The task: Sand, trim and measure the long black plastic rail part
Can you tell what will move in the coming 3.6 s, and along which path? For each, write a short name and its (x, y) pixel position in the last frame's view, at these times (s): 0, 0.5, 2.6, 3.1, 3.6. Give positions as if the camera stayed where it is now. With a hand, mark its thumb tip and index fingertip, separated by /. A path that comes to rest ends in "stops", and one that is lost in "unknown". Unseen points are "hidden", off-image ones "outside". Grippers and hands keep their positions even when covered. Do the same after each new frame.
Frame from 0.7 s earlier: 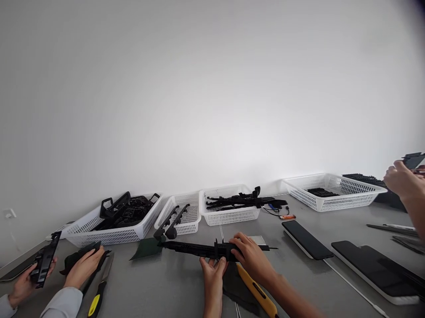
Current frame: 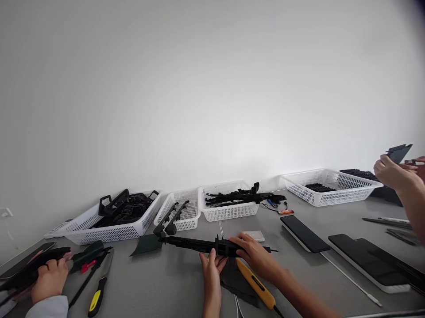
long black plastic rail part: (201, 246) (201, 246) hidden (218, 251) (214, 252)
black caliper: (238, 246) (239, 246) (217, 246) (216, 246) (218, 239)
right hand: (239, 249)/(227, 241) (240, 250)/(231, 242) (217, 249)/(208, 240) (217, 248)/(207, 241) (217, 241)/(210, 232)

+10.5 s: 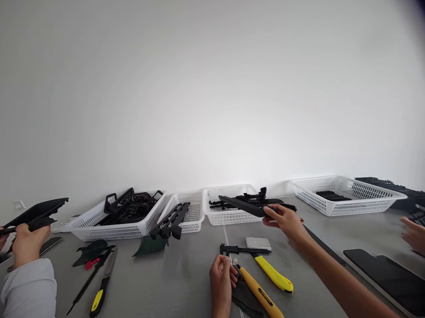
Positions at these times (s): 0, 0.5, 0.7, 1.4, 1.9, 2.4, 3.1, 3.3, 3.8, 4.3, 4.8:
long black plastic rail part: (254, 207) (229, 282) (230, 278) (235, 286) (227, 266) (224, 265) (228, 267) (231, 267) (233, 265) (230, 267) (230, 267)
black caliper: (243, 250) (243, 250) (243, 250) (243, 250) (240, 252) (241, 241) (243, 239) (246, 238) stops
left hand: (229, 253)/(231, 267) (221, 254)/(227, 256) (220, 252)/(227, 258) (234, 257)/(233, 264) (224, 256)/(225, 253) (225, 253)/(216, 249) (227, 257)/(224, 252) (224, 255)/(223, 251) (229, 257)/(226, 250) (228, 258)/(225, 253) (230, 258)/(228, 253)

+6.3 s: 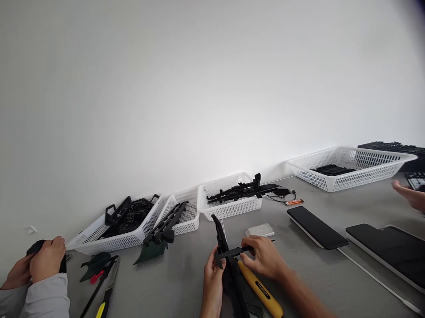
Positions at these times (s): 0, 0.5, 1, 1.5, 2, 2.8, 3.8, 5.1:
long black plastic rail part: (228, 263) (229, 256) (228, 257) (228, 256) (227, 256) (226, 255) (224, 252) (219, 243)
black caliper: (239, 251) (241, 235) (242, 234) (241, 236) (240, 237) (240, 236) (240, 248) (241, 252)
left hand: (223, 255)/(221, 245) (223, 256)/(220, 247) (222, 259)/(220, 248) (203, 251)/(200, 241) (223, 258)/(217, 244) (222, 256)/(215, 244) (220, 253)/(218, 249) (209, 251)/(218, 244)
right hand: (243, 254)/(246, 254) (241, 238)/(243, 237) (246, 238)/(244, 235) (247, 240)/(244, 236) (246, 240)/(241, 235) (242, 240)/(238, 234) (241, 244)/(251, 257) (246, 255)/(248, 256)

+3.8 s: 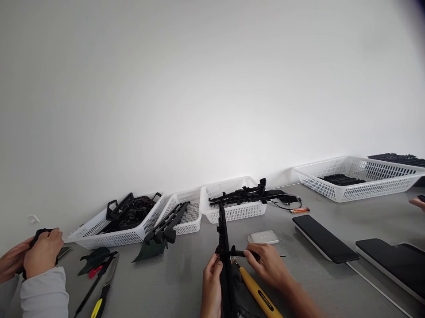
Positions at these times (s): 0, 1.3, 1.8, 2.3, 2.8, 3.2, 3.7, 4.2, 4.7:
long black plastic rail part: (225, 256) (221, 246) (224, 235) stops
black caliper: (242, 254) (243, 257) (241, 243) stops
left hand: (222, 257)/(219, 252) (210, 254)/(220, 247) (222, 258)/(225, 250) (221, 256)/(223, 249) (224, 259)/(224, 251) stops
right hand: (244, 249)/(254, 263) (249, 261)/(250, 262) (246, 247)/(243, 245) (244, 246)/(240, 238) stops

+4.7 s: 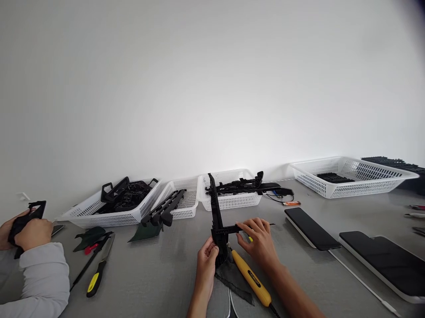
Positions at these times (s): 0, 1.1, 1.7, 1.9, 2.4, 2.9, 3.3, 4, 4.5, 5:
black caliper: (236, 229) (236, 228) (236, 229) (237, 229) (237, 229) (237, 229) (236, 228) (237, 228) (243, 222) (241, 225)
right hand: (240, 230)/(235, 225) (239, 230)/(236, 225) (239, 231)/(236, 225) (239, 230)/(235, 224) (240, 230)/(236, 224) (239, 230)/(235, 224) (239, 230)/(235, 224) (239, 230)/(235, 224) (242, 226)/(243, 219) (245, 228)/(244, 222)

